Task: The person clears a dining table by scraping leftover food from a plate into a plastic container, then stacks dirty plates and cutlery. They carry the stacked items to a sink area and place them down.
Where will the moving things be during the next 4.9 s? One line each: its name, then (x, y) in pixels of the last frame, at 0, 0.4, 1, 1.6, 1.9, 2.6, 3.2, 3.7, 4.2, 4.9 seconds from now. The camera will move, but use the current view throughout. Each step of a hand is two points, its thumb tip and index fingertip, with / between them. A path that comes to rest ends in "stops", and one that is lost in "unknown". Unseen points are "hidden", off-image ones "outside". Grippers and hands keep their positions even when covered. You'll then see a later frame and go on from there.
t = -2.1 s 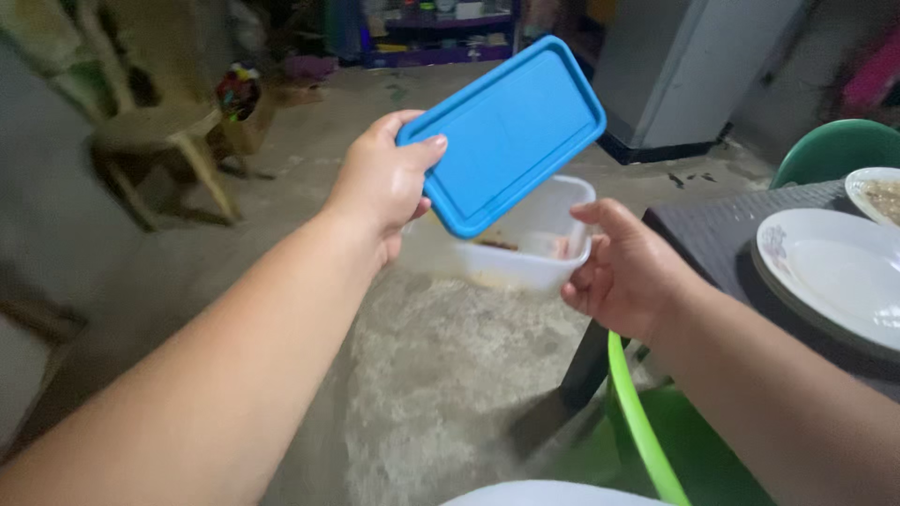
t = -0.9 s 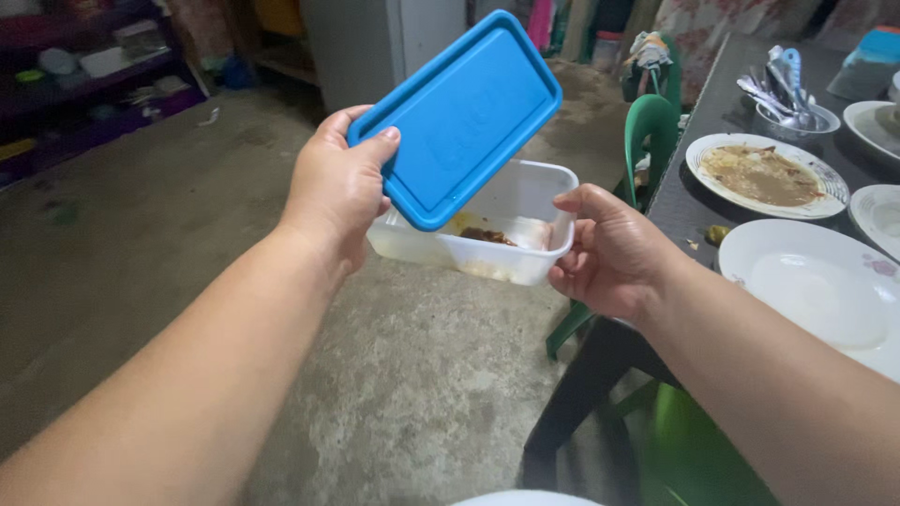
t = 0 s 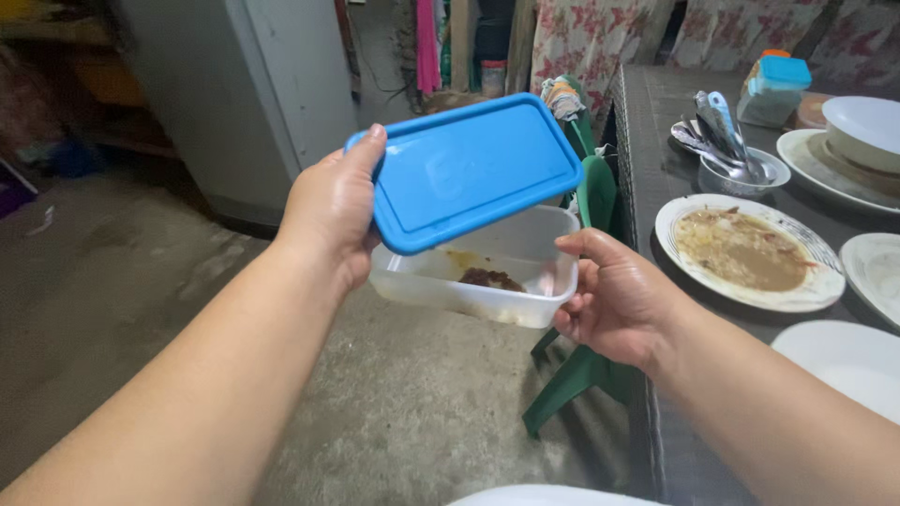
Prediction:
blue rectangular lid: (468, 171) (508, 126) (681, 113) outside outside outside outside stops
clear plastic container: (478, 270) (520, 238) (644, 245) (824, 343) outside outside outside (893, 268) (864, 248) outside
left hand: (375, 127)/(397, 145) (461, 120)/(473, 122) (594, 159)/(643, 149) (824, 210)/(869, 197) outside outside outside (890, 175)/(874, 203) (857, 181)/(840, 199) outside
right hand: (562, 240)/(553, 263) (602, 220)/(590, 246) (743, 260)/(703, 281) outside/(892, 416) outside outside outside outside (834, 411)/(842, 427) outside

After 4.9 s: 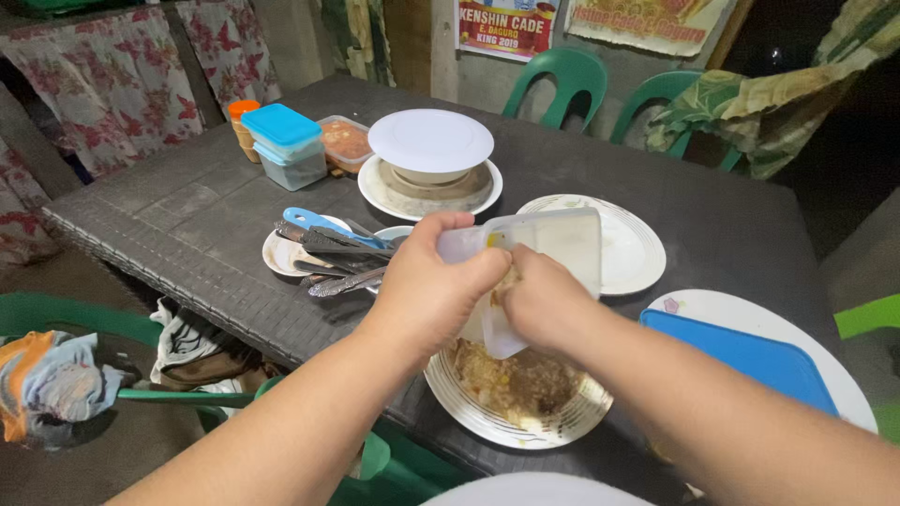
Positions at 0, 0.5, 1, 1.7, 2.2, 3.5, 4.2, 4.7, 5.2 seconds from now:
clear plastic container: (534, 260) (512, 253) (469, 239) (443, 238) (451, 231) (513, 218) (525, 237) (484, 219) (454, 204)
left hand: (501, 260)/(473, 222) (513, 264)/(470, 208) (459, 259)/(434, 190) (428, 235)/(393, 182) (390, 220)/(386, 207) (447, 205)/(437, 174) (501, 229)/(465, 194) (485, 228)/(441, 181) (373, 171)/(386, 193)
right hand: (505, 290)/(503, 254) (497, 256)/(478, 245) (534, 370)/(505, 351) (555, 390)/(550, 352) (507, 249)/(493, 229) (523, 237)/(502, 214) (471, 291)/(453, 278) (519, 268)/(508, 274) (544, 357)/(511, 345)

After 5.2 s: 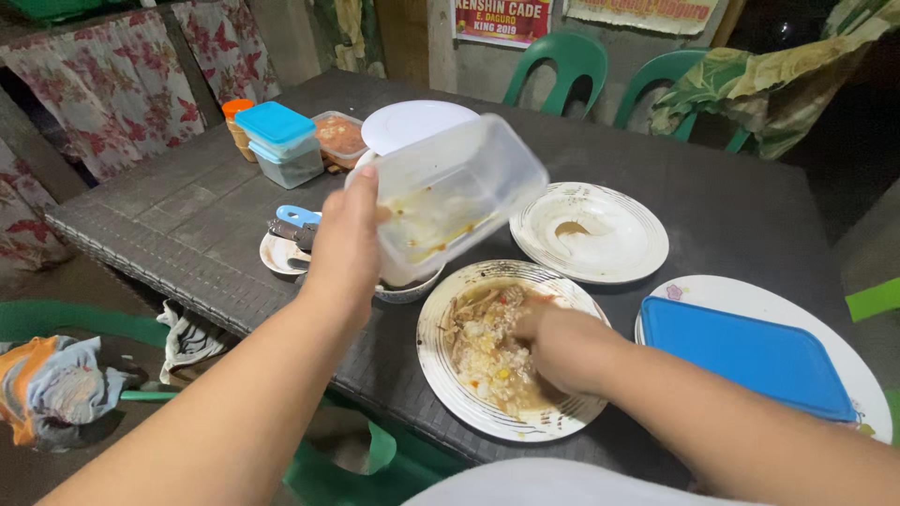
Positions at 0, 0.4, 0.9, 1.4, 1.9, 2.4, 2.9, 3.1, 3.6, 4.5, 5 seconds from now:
clear plastic container: (447, 197) (458, 202) (524, 197) (530, 208) (461, 188) (452, 190) (527, 207) (531, 211) (553, 200) (544, 218) (499, 195)
left hand: (363, 165)/(379, 187) (413, 208)/(412, 214) (500, 248)/(456, 196) (491, 256)/(456, 189) (445, 238)/(394, 173) (413, 224)/(386, 200) (464, 241)/(452, 213) (463, 246)/(452, 212) (483, 238)/(470, 188) (518, 281)/(495, 198) (467, 232)/(436, 190)
right hand: (544, 350)/(511, 338) (555, 237)/(532, 220) (510, 277)/(496, 252) (491, 301)/(483, 304) (544, 329)/(521, 329) (560, 330)/(519, 327) (499, 280)/(460, 229) (506, 313)/(478, 314) (490, 289)/(464, 274) (532, 355)/(492, 326) (549, 294)/(521, 267)

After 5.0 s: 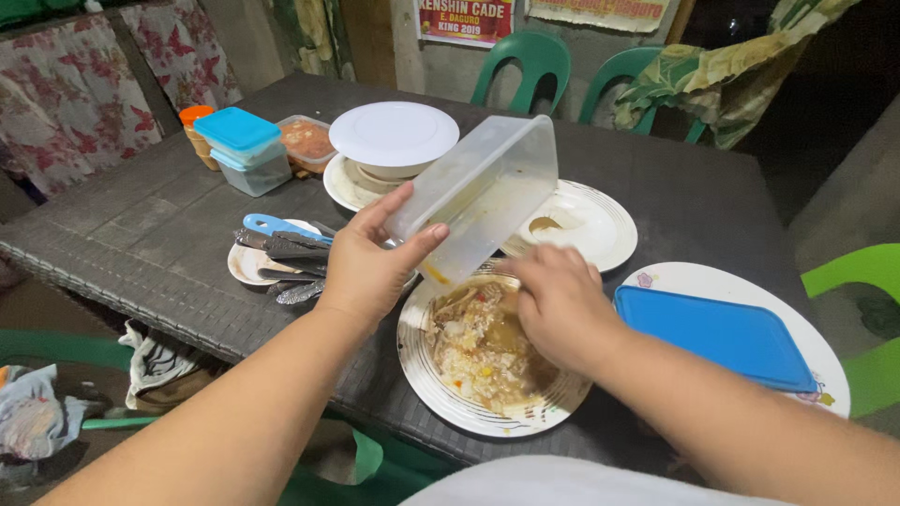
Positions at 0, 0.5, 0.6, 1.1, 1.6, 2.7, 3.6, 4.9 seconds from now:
blue rectangular lid: (714, 337) (714, 337) (714, 337) (714, 337) (714, 337) (714, 337) (724, 331) (432, 321)
clear plastic container: (475, 197) (549, 204) (567, 220) (494, 201) (450, 223) (662, 303) (655, 308) (422, 274)
white plate with sauce smear: (577, 225) (577, 225) (577, 225) (577, 225) (577, 225) (577, 225) (577, 225) (557, 249)
left hand: (444, 234)/(413, 192) (503, 280)/(490, 189) (516, 299)/(514, 204) (471, 258)/(437, 190) (416, 221)/(391, 217) (608, 229)/(593, 261) (610, 247)/(603, 279) (334, 246)/(380, 253)
right hand: (527, 294)/(499, 267) (520, 302)/(495, 259) (507, 303)/(486, 243) (549, 367)/(521, 341) (523, 371)/(518, 350) (763, 327)/(760, 306) (748, 306)/(721, 331) (603, 241)/(598, 254)

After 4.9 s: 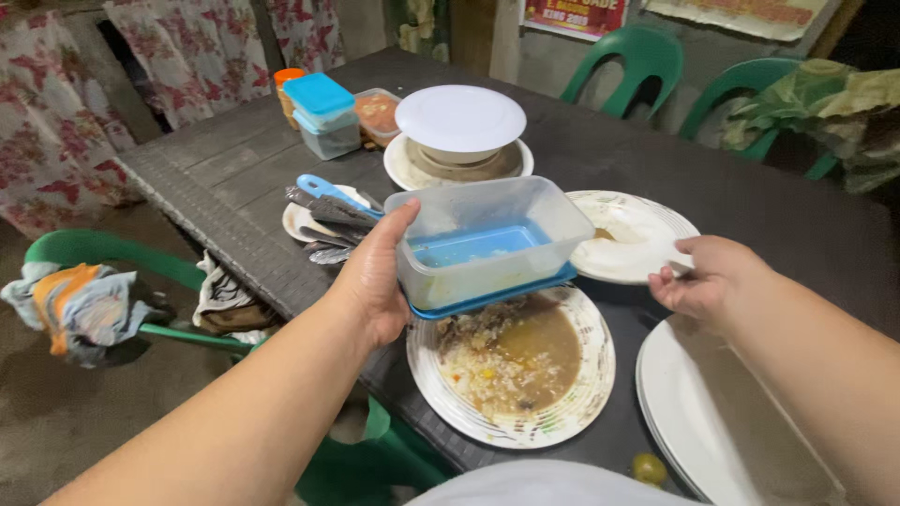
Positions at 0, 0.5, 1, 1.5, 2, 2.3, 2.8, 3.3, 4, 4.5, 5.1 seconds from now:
blue rectangular lid: (488, 278) (511, 253) (580, 220) (657, 275) (798, 382) (777, 390) (786, 373) (743, 362) stops
clear plastic container: (485, 242) (507, 219) (564, 183) (643, 235) (796, 345) (806, 361) (817, 338) (786, 327) stops
white plate with sauce smear: (623, 236) (628, 236) (735, 305) (798, 374) (828, 433) stops
small white saucer: (321, 216) (321, 216) (321, 216) (321, 216) (321, 216) (321, 216) (321, 216) (321, 216) (321, 216) (321, 216) (351, 224)
left hand: (411, 200)/(450, 217) (424, 178)/(473, 191) (476, 139)/(510, 159) (567, 173)/(587, 194) (747, 253)/(732, 289) (758, 276)/(705, 307) (756, 263)/(681, 265) (640, 268)/(602, 221) (327, 272)/(330, 269) (338, 252)/(351, 248) (359, 251)/(371, 263)
right hand: (678, 246)/(671, 260) (659, 259)/(650, 254) (847, 352)/(813, 357) outside/(895, 450) outside outside outside outside (753, 343)/(766, 307) (584, 333)/(577, 308) (490, 308)/(493, 284)

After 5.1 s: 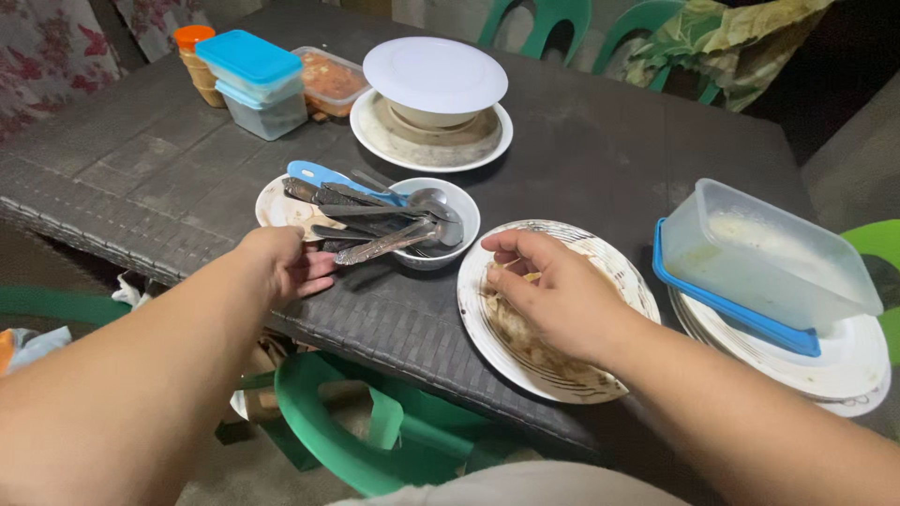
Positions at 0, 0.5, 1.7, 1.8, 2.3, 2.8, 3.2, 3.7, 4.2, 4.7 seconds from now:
clear plastic container: (766, 259) (766, 259) (766, 259) (766, 259) (783, 237) (730, 243) (694, 240) stops
small white saucer: (300, 205) (229, 199) (806, 225) (848, 226) (834, 232) (782, 244) stops
left hand: (299, 235)/(317, 246) (223, 244)/(243, 239) (662, 216)/(661, 247) (706, 206)/(704, 240) (769, 163)/(680, 172) (739, 198)/(669, 222) (718, 206)/(657, 229) (511, 205)/(482, 167) (417, 258)/(429, 150) (386, 220)/(404, 165)
right hand: (493, 278)/(485, 250) (508, 280)/(499, 251) (840, 228)/(804, 238) (860, 238)/(835, 232) (882, 239)/(874, 255) (834, 227)/(832, 236) (873, 193)/(864, 191) (802, 155)/(817, 102) (642, 283)/(634, 253) (817, 240)/(808, 229)

